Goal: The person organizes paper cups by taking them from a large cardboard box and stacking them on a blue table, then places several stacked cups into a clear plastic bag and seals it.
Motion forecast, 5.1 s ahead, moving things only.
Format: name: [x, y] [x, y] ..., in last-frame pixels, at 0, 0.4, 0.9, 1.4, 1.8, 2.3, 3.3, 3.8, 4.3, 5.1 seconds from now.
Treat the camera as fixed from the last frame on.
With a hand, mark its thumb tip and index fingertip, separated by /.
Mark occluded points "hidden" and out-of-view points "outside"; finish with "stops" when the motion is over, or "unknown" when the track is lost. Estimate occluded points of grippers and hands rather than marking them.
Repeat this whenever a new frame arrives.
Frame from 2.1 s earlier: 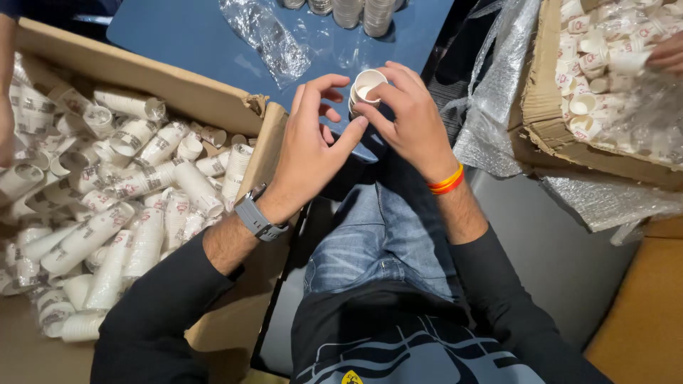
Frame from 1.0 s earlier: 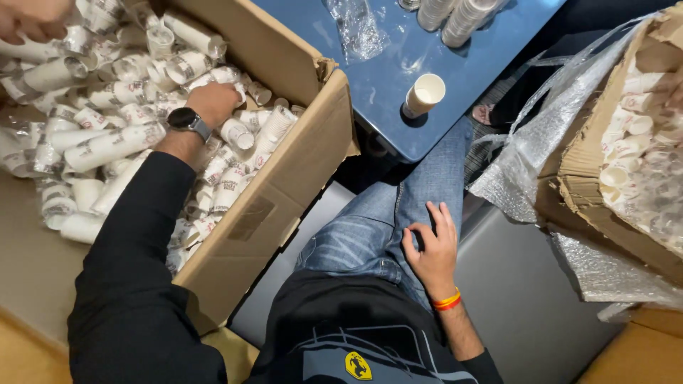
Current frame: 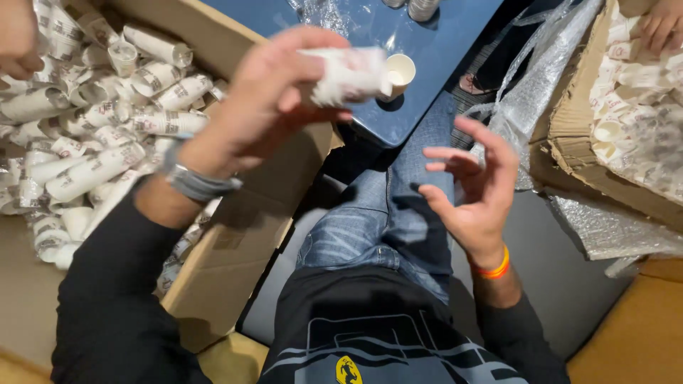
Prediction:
small bunch of white printed cups: [344, 76] [404, 138] [381, 84] [387, 60] [347, 38] [355, 47] [348, 48] [349, 45] [351, 42] [367, 18]
white printed paper cup: hidden hidden hidden hidden [442, 46] [400, 54] hidden hidden hidden hidden
left hand: [312, 61]/[337, 46] [404, 116]/[422, 128] [361, 61]/[382, 73] [367, 36]/[380, 37] [315, 15]/[347, 28] [323, 22]/[355, 48] [328, 21]/[346, 29] [348, 33]/[358, 41] [334, 22]/[344, 16] [356, 25]/[349, 4]
right hand: [422, 186]/[470, 134] [485, 101]/[505, 54] [403, 74]/[413, 61] [391, 98]/[410, 34] [433, 53]/[456, 13] [399, 72]/[413, 50] unknown

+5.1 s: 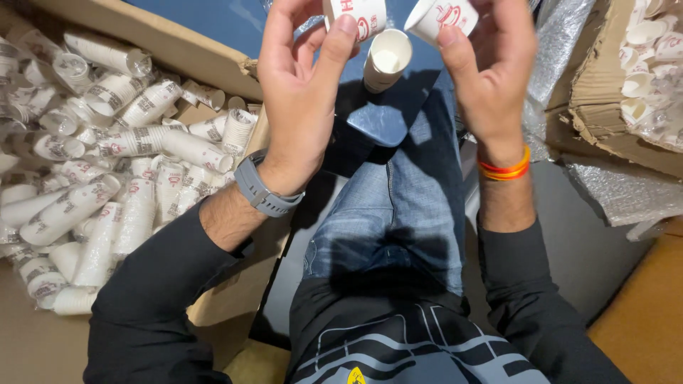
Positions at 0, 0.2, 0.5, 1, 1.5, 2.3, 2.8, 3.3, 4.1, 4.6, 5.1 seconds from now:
tall stack of paper cups: [385, 62] [385, 62] [385, 62] [397, 64] [392, 56] [396, 59] [392, 57] [392, 55] [391, 50] stops
small bunch of white printed cups: [355, 15] [360, 16] [379, 8] hidden hidden hidden hidden hidden hidden hidden hidden
white printed paper cup: [441, 17] [423, 30] [406, 38] hidden hidden hidden hidden hidden hidden hidden hidden
white printed paper cup: hidden hidden hidden hidden hidden hidden hidden hidden [188, 136] [326, 161] [407, 30]
left hand: [343, 29]/outside [363, 31]/outside [395, 18]/outside [419, 64]/[421, 18] [269, 78]/[262, 44] [240, 170]/[234, 135] [242, 139]/[234, 121] [229, 133]/[234, 141] [189, 136]/[193, 129] [299, 171]/[288, 151] [208, 144]/[205, 134]
right hand: [446, 38]/outside [428, 37]/outside [402, 67]/[428, 24] [383, 81]/[411, 35] [375, 82]/[404, 34] [378, 87]/[412, 37] [374, 88]/[406, 39] [373, 81]/[406, 31] [371, 79]/[405, 34] [328, 190]/[338, 128] [383, 55]/[416, 39]

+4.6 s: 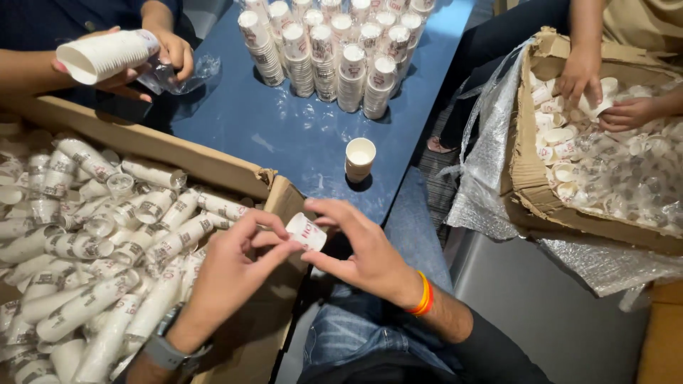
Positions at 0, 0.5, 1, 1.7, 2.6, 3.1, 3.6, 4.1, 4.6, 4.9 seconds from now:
white printed paper cup: [306, 233] [356, 147] [360, 149] hidden hidden hidden hidden hidden hidden hidden
left hand: [287, 242]/[279, 228] [213, 241]/[211, 233] [233, 249]/[230, 237] [219, 260]/[218, 256] [139, 210]/[149, 215] [119, 212]/[109, 197] [97, 223]/[89, 221] [126, 183]/[121, 183] [128, 215]/[113, 217] [140, 202]/[128, 193]
right hand: [309, 254]/[313, 207] [343, 162]/[363, 152] [348, 161]/[359, 154] [387, 269]/[394, 259] [374, 264]/[377, 258] [293, 309]/[292, 300] [327, 299]/[330, 292] [340, 307]/[342, 301] [346, 290]/[348, 286] [348, 291]/[349, 287]

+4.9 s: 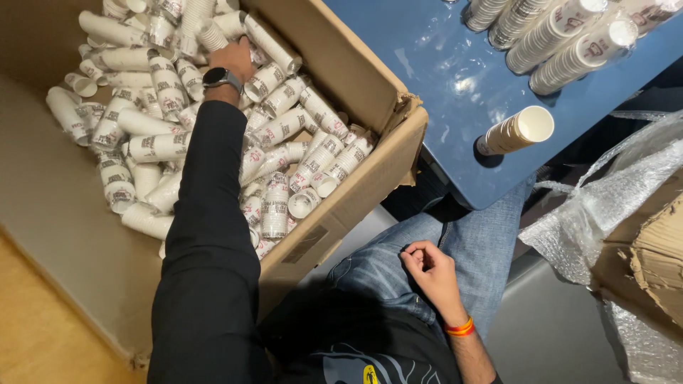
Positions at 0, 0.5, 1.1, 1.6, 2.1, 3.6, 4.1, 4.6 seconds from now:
white printed paper cup: hidden [241, 55] [400, 185] [570, 146] [540, 118] hidden hidden hidden
white printed paper cup: hidden hidden hidden [461, 157] [521, 80] hidden hidden hidden
left hand: [250, 64]/[242, 48] [243, 73]/[222, 61] [384, 211]/[383, 182] [505, 77]/[491, 130] [514, 87]/[512, 68] [300, 57]/[303, 44] [268, 77]/[261, 50] [267, 70]/[263, 59]
right hand: [404, 255]/[407, 252] [402, 254]/[405, 252] [413, 243]/[449, 201] [550, 167]/[583, 136] [513, 131]/[550, 120] [482, 140]/[533, 121] [484, 145]/[533, 128] [490, 146]/[538, 130]

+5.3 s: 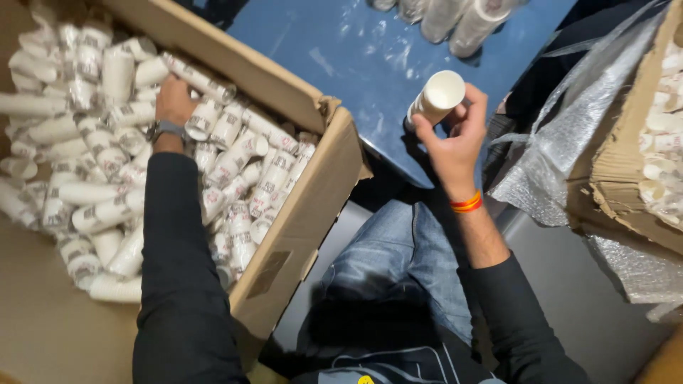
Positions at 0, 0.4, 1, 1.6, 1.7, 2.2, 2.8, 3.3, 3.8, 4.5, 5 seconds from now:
tall stack of paper cups: [434, 101] [432, 107] [431, 109] [438, 131] [438, 131] [438, 131] [438, 131] [446, 127] [439, 126] [432, 124] [431, 125]
short stack of nested white cups: hidden hidden [163, 117] [384, 192] [403, 209] [457, 226] [445, 177] [446, 179] [448, 181] [455, 199] [455, 199]
white cups with red print: hidden hidden [144, 106] [334, 177] [357, 191] [420, 189] [450, 92] [450, 119] hidden hidden hidden
left hand: [209, 99]/[199, 81] [213, 81]/[199, 66] [158, 127]/[155, 103] [359, 210]/[364, 158] [378, 221]/[387, 173] [420, 218]/[436, 176] [437, 103]/[466, 84] [456, 142]/[477, 109] [444, 140]/[454, 90] [436, 141]/[443, 99] [442, 143]/[447, 94]
right hand: [416, 118]/[455, 87] [414, 123]/[450, 93] [416, 127]/[463, 89] [389, 218]/[401, 192] [409, 238]/[415, 218] [451, 242]/[458, 226] [428, 191]/[439, 182] [428, 196]/[441, 179] [442, 194]/[447, 182] [456, 142]/[464, 129] [443, 174]/[466, 132]

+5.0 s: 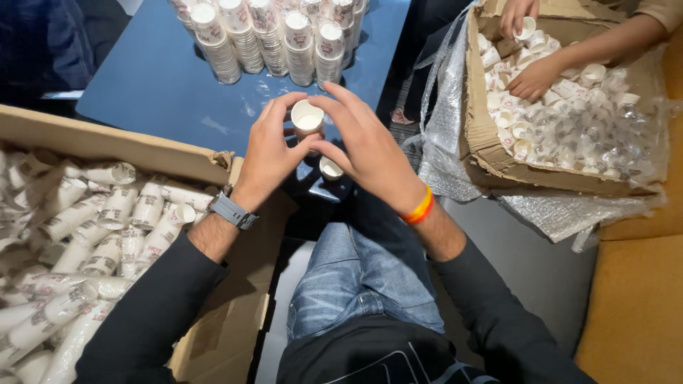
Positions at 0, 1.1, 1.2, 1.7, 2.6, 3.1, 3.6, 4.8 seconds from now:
tall stack of paper cups: [306, 124] [310, 124] [309, 123] [306, 123] [306, 126] [310, 120] [305, 77] [309, 125]
left hand: [320, 135]/[306, 96] [323, 134]/[311, 97] [323, 135]/[310, 97] [320, 133]/[304, 96] [326, 131]/[306, 93] [321, 135]/[307, 99] [320, 87]/[295, 61] [159, 216]/[141, 214]
right hand: [316, 152]/[317, 113] [337, 174]/[337, 163] [337, 174]/[339, 163] [337, 171]/[336, 159] [313, 123]/[319, 110] [297, 128]/[307, 110] [376, 215]/[388, 197] [346, 174]/[372, 123]

